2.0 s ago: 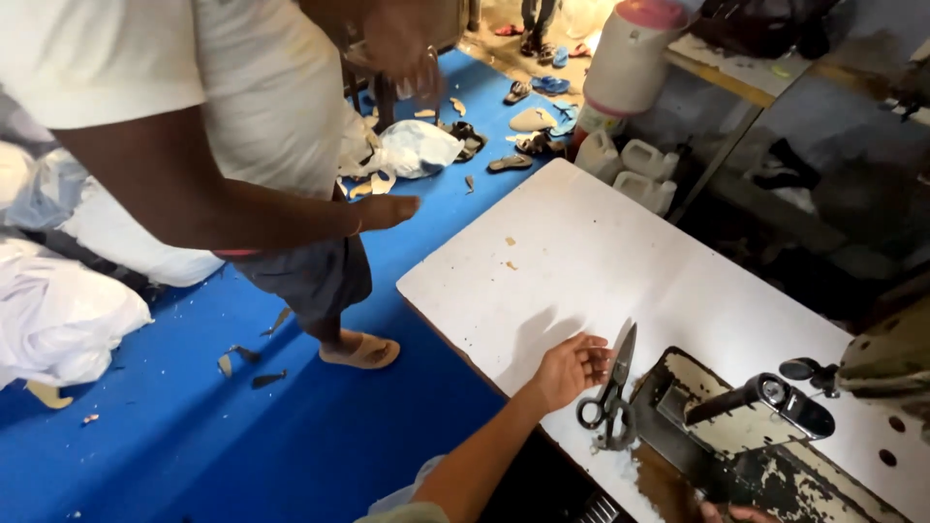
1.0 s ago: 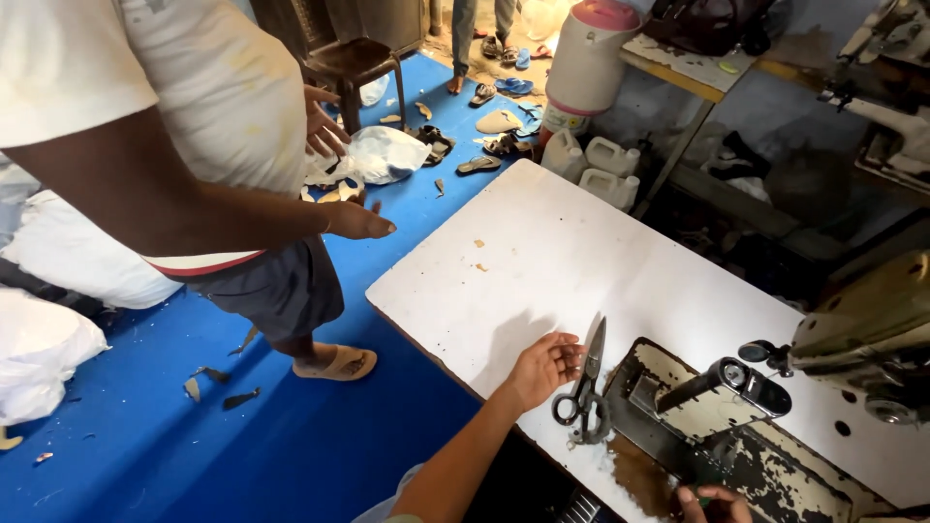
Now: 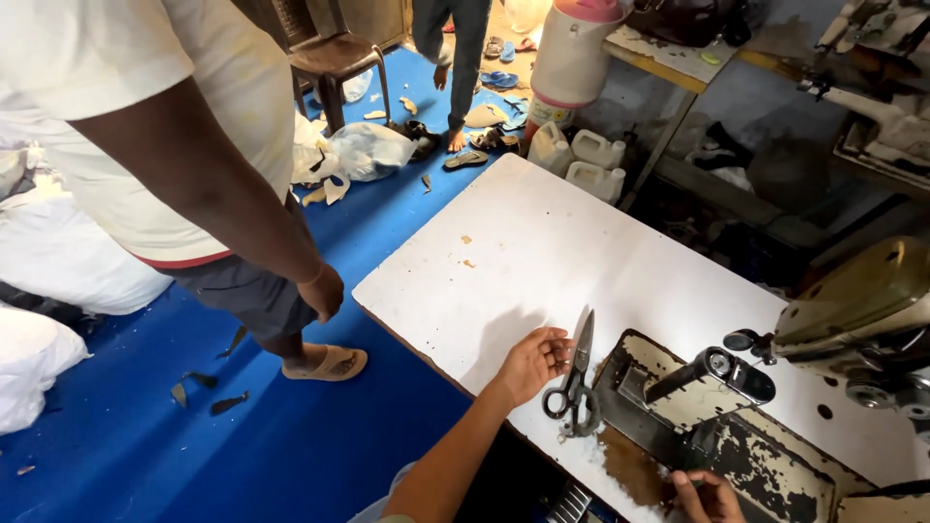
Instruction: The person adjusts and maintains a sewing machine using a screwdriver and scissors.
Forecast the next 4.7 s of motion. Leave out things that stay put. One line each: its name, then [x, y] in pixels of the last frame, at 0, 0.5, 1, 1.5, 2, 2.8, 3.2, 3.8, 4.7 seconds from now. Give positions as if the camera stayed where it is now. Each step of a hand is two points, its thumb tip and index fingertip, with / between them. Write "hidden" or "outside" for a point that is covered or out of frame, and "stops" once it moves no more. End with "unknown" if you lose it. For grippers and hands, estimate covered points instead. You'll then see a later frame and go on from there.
green-handled thread snips: [699, 453] [703, 454] [711, 448] [711, 451] [707, 450] [705, 450] [702, 451] [725, 473] [686, 454]
right hand: [679, 476]/[689, 479] [675, 470]/[689, 479] [674, 470]/[690, 477] [673, 471]/[690, 479] [672, 468]/[687, 476] [672, 472]/[683, 477] [673, 473]/[684, 477] [716, 477]/[717, 483] [676, 466]/[691, 476]

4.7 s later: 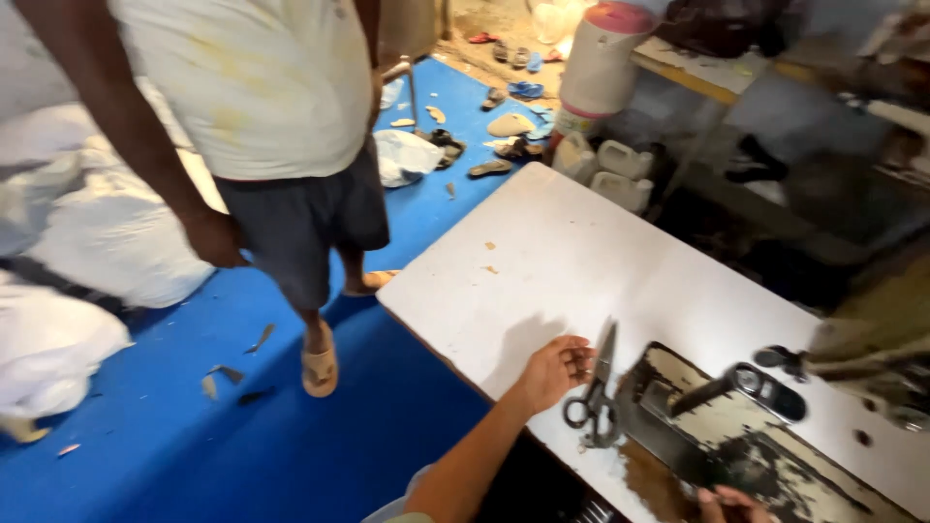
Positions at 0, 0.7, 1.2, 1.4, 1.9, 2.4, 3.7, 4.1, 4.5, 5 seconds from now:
green-handled thread snips: [712, 472] hidden hidden hidden [746, 473] [751, 463] [770, 449] [799, 458] [794, 464] [718, 460]

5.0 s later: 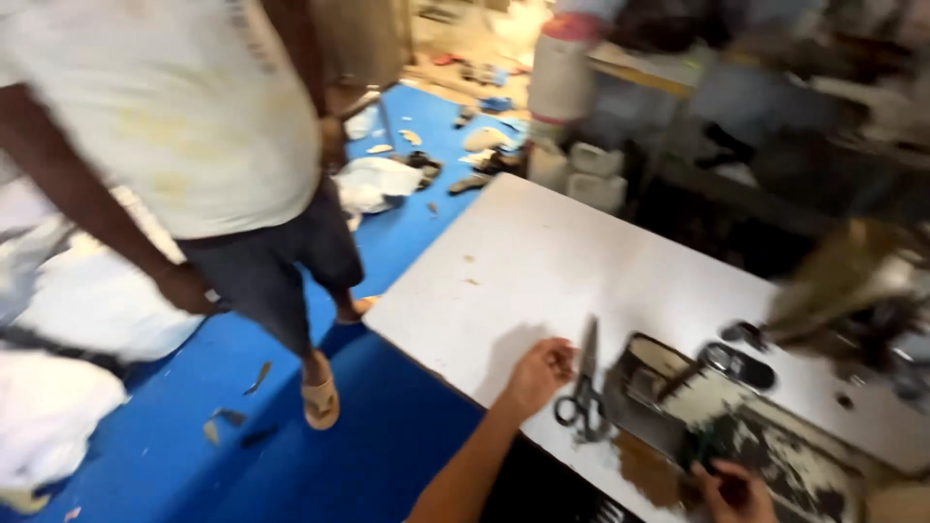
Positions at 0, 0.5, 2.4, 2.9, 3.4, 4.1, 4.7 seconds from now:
left hand: [547, 341]/[561, 344] [557, 341]/[571, 344] [558, 345]/[576, 351] [557, 344]/[573, 347] [561, 342]/[575, 346] [567, 349]/[580, 350] [564, 357]/[579, 357]
right hand: [707, 466]/[717, 465] [620, 463]/[660, 413] unknown

